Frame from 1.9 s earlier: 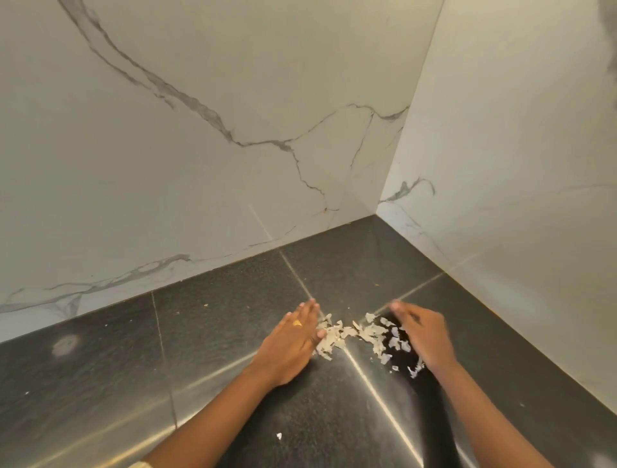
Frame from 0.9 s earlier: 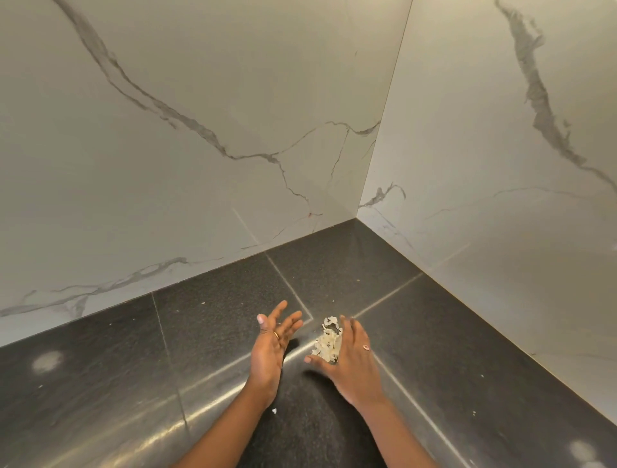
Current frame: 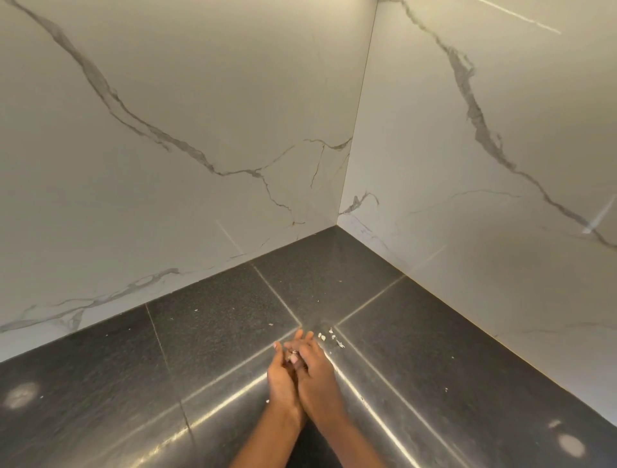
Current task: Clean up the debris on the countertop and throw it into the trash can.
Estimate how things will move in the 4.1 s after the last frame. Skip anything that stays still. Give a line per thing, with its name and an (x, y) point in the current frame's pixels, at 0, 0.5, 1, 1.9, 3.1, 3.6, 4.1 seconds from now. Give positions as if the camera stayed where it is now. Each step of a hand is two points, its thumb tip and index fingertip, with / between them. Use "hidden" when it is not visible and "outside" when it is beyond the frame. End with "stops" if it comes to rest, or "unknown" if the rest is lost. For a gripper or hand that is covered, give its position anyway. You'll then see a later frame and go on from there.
bunch of white scraps: (293, 356) (267, 365) (229, 373) (182, 441) outside outside outside
left hand: (284, 345)/(308, 334) (251, 349)/(265, 331) (214, 358)/(226, 337) (163, 425)/(176, 396) outside outside outside
right hand: (295, 354)/(282, 343) (338, 330)/(334, 328) (281, 382)/(267, 364) (309, 401)/(306, 379) outside outside outside

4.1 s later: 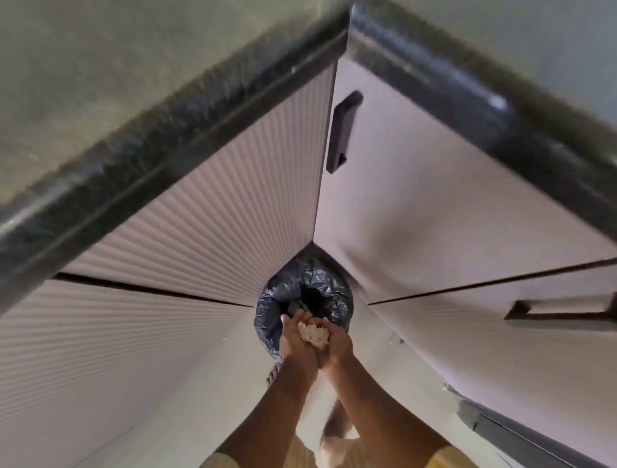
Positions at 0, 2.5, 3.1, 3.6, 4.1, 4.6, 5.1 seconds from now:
small bunch of white scraps: hidden hidden hidden (319, 89) (313, 55) (319, 99) (324, 151)

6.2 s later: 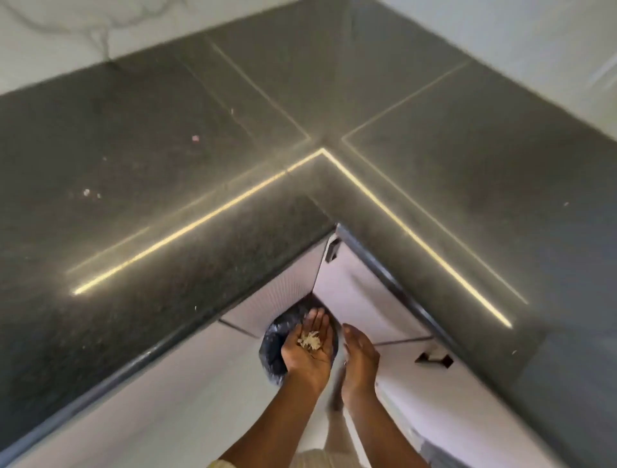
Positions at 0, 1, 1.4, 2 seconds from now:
small bunch of white scraps: (309, 342) (296, 353) (296, 353) hidden
left hand: (302, 326)/(319, 313) (276, 348)/(288, 351) (270, 371)/(286, 367) (319, 424)/(337, 422)
right hand: (342, 332)/(341, 326) (304, 362)/(304, 362) (299, 378)/(290, 376) (358, 455)/(370, 420)

